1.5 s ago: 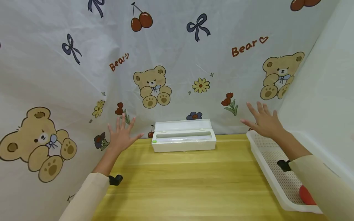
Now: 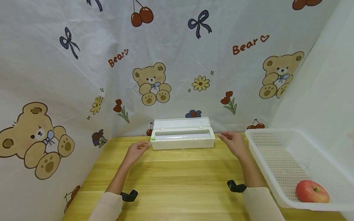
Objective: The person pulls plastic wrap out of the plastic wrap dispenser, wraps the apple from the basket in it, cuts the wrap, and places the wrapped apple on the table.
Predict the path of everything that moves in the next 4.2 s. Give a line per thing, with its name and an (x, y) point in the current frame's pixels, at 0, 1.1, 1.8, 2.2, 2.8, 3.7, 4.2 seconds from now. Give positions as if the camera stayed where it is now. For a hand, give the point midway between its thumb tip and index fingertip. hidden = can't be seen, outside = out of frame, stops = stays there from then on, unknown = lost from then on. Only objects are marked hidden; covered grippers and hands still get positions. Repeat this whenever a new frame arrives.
left hand: (151, 144) (157, 150) (162, 150) (163, 150) (161, 151) (159, 149) (158, 145)
right hand: (222, 135) (215, 146) (211, 147) (210, 149) (212, 149) (213, 146) (214, 143)

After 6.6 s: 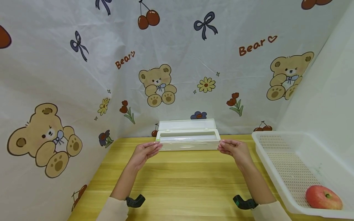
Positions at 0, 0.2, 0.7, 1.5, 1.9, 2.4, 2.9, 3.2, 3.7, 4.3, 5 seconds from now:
clear plastic wrap sheet: (189, 143) (189, 144) (190, 145) (190, 146) (190, 147) (190, 150) (190, 153) (190, 155) (191, 157) (191, 160) (191, 163)
left hand: (159, 145) (159, 146) (158, 147) (157, 148) (158, 151) (157, 154) (157, 158) (157, 160) (158, 165) (158, 171) (158, 177)
right hand: (223, 143) (223, 144) (224, 146) (225, 148) (226, 150) (227, 154) (228, 158) (229, 160) (230, 166) (231, 171) (231, 177)

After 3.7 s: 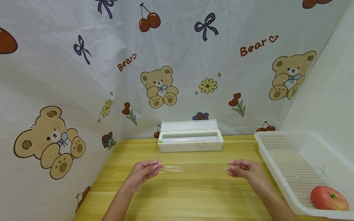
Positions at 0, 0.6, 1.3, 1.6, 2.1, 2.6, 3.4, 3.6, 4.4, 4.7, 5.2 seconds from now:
clear plastic wrap sheet: (193, 158) (193, 161) (193, 164) (193, 165) (194, 167) (194, 169) (194, 171) stops
left hand: (160, 166) (160, 172) (160, 178) (160, 180) (161, 184) (161, 188) (162, 192) stops
right hand: (233, 166) (234, 172) (234, 177) (235, 179) (234, 184) (235, 187) (236, 192) (236, 193) (236, 197) stops

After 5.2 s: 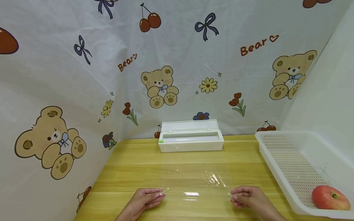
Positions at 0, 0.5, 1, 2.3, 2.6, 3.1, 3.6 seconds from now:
left hand: (163, 195) (162, 195) (162, 191) (165, 188) stops
right hand: (235, 197) (235, 198) (235, 197) (239, 201) (241, 196) (250, 185) (274, 175)

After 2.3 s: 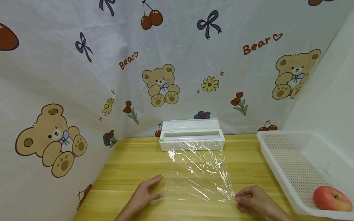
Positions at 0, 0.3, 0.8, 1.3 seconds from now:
right hand: (240, 201) (241, 196) (251, 185) (276, 176)

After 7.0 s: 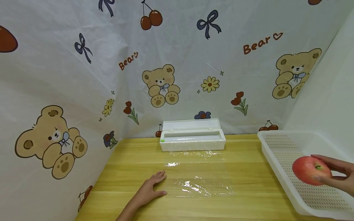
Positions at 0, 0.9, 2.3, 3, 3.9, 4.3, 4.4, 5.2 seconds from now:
red apple: hidden (283, 165) (242, 166) (222, 168) (209, 158) (203, 158) (202, 158) (196, 162)

